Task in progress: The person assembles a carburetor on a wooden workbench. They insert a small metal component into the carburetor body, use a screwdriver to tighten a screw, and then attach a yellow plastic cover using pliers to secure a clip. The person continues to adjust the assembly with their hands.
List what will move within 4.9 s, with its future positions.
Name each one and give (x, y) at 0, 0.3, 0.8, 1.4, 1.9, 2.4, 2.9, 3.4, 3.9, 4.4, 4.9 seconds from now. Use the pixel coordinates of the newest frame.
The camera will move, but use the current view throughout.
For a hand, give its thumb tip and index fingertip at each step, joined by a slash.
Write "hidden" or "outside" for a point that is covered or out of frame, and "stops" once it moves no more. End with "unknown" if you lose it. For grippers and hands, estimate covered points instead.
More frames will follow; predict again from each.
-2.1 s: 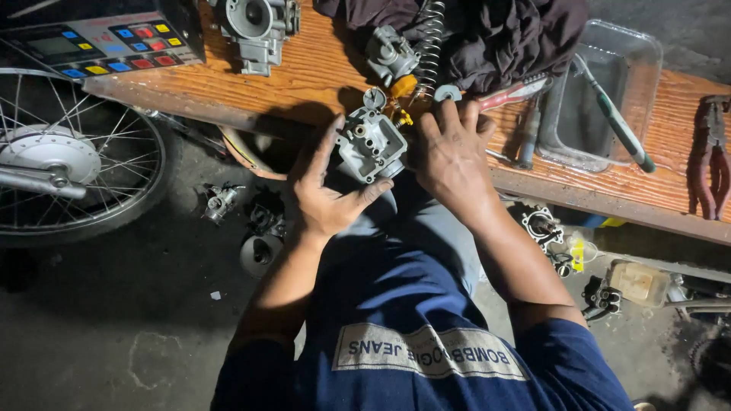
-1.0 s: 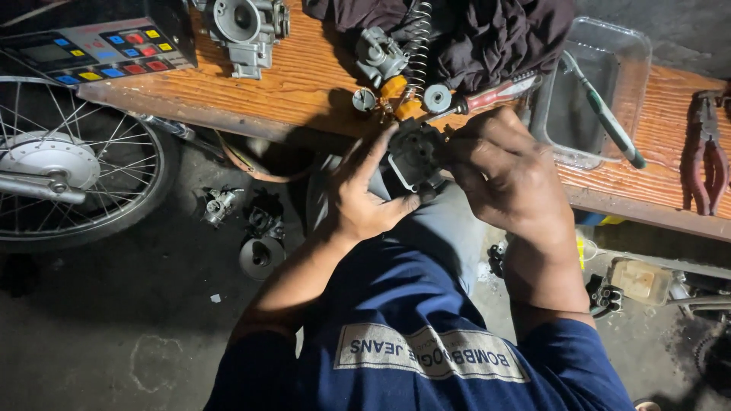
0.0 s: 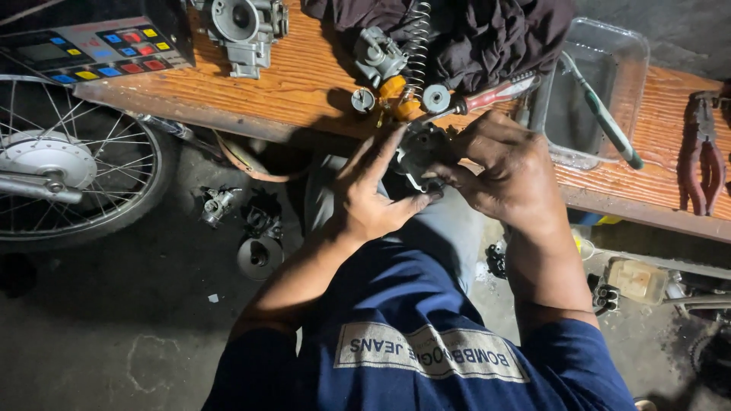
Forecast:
left hand: (432, 189)/(402, 126) (434, 188)/(402, 126) (436, 185)/(394, 122) (435, 177)/(398, 123) stops
right hand: (434, 163)/(450, 161) (427, 161)/(448, 153) (442, 152)/(450, 151) (444, 150)/(451, 154) (445, 150)/(446, 147) (441, 148)/(444, 141) (438, 139)/(450, 149) (438, 148)/(446, 146) (450, 136)/(453, 137) (441, 142)/(449, 145) (439, 144)/(447, 143)

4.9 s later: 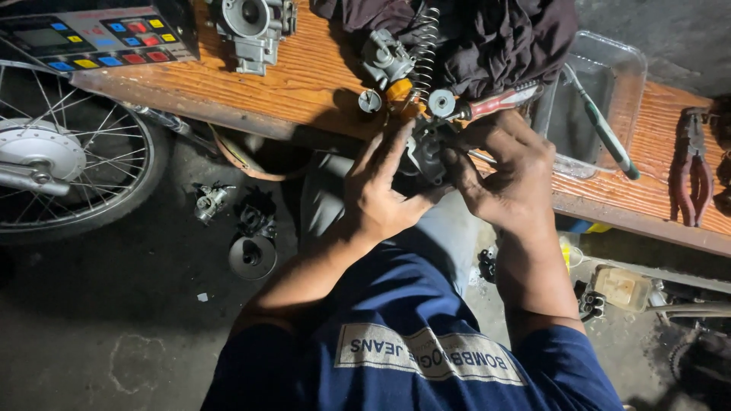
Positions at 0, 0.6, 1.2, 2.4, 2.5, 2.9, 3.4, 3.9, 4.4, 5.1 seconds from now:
gray-handled screwdriver: hidden hidden hidden (523, 127) (523, 127) (539, 147) (552, 99) (545, 89) (545, 94) (531, 89)
left hand: (445, 176)/(413, 123) (447, 174)/(416, 121) (449, 172)/(419, 120) (443, 186)/(402, 118) (444, 186)/(402, 117) (447, 184)/(405, 116) (445, 183)/(401, 117) (445, 183)/(402, 120) (431, 177)/(411, 118) (428, 175)/(416, 133)
right hand: (449, 148)/(457, 147) (450, 144)/(463, 149) (455, 148)/(462, 150) (578, 204)/(549, 191) (554, 193)/(546, 191) (533, 142)/(535, 132) (565, 99)/(585, 72) (584, 76)/(582, 38) (589, 80)/(576, 36) (572, 77)/(556, 30)

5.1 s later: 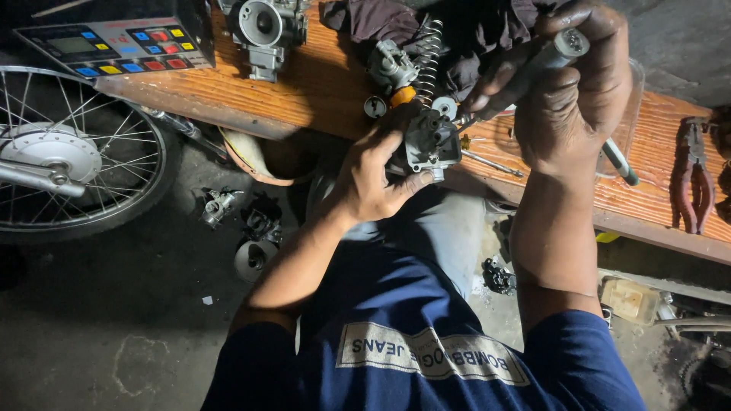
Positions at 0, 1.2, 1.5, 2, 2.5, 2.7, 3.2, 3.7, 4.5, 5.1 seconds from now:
gray-handled screwdriver: (521, 85) (507, 95) (505, 92) (510, 87) (508, 90) (511, 87) (501, 104) (511, 95) (517, 94) (508, 93)
left hand: (430, 174)/(419, 134) (430, 175)/(421, 137) (432, 174)/(420, 139) (433, 178)/(421, 131) (436, 179)/(425, 131) (434, 177)/(418, 135) (436, 184)/(424, 142) (437, 183)/(420, 153) (436, 181)/(422, 121) (431, 183)/(416, 120)
right hand: (561, 75)/(547, 35) (538, 96)/(525, 55) (534, 95)/(527, 47) (528, 87)/(524, 45) (509, 114)/(536, 48) (508, 108)/(542, 44) (491, 132)/(516, 65) (497, 125)/(536, 54) stops

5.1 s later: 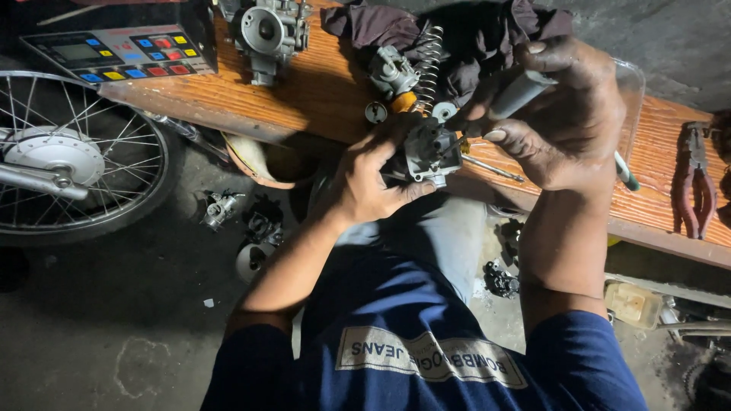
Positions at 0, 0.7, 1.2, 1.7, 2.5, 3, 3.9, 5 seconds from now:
open gray carburetor body: (432, 151) (432, 153) (432, 152) (432, 151) (425, 150) (360, 139) (353, 146) (346, 145)
gray-handled screwdriver: (506, 103) (506, 106) (507, 103) (507, 105) (524, 85) (451, 131) (445, 146) (477, 149)
left hand: (431, 188)/(416, 126) (432, 189)/(419, 139) (432, 187)/(418, 134) (431, 189)/(417, 135) (427, 186)/(405, 118) (373, 177)/(334, 111) (365, 178)/(324, 120) (362, 179)/(322, 124)
right hand: (493, 133)/(533, 63) (494, 132)/(532, 65) (493, 132)/(534, 62) (490, 133)/(530, 64) (521, 104)/(528, 43) (470, 146)/(466, 127) (457, 161)/(452, 131) (382, 162)/(391, 152)

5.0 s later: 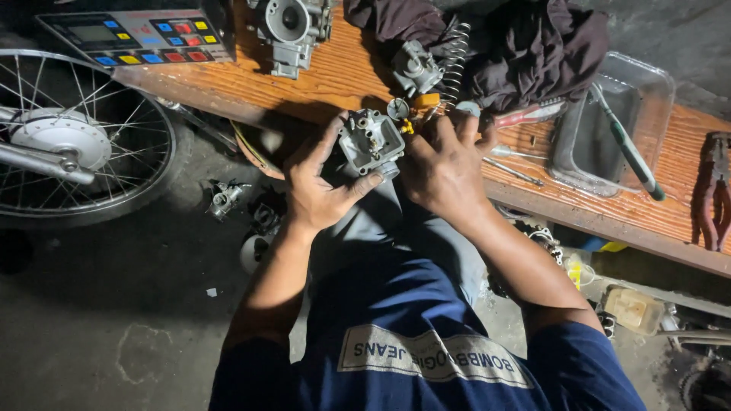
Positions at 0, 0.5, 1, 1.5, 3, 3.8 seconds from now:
open gray carburetor body: (370, 143) (381, 144) (446, 163) (474, 166) (472, 170) (467, 173)
brass jet tube: hidden hidden (539, 131) (527, 154) (494, 161) (487, 160)
left hand: (384, 178)/(346, 119) (391, 181)/(354, 122) (446, 205)/(426, 133) (469, 202)/(459, 138) (468, 203)/(458, 142) (467, 205)/(453, 140)
right hand: (403, 160)/(414, 152) (430, 172)/(434, 146) (543, 130)/(541, 119) (523, 162)/(524, 155) (501, 157)/(494, 149) (483, 160)/(485, 157)

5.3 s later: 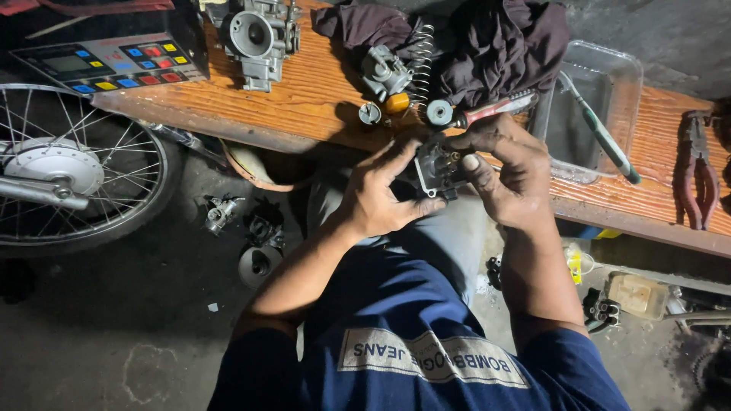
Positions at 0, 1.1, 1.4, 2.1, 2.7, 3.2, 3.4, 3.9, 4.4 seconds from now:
right hand: (465, 153)/(458, 147) (459, 155)/(455, 150) (466, 150)/(456, 142) (456, 157)/(453, 150) stops

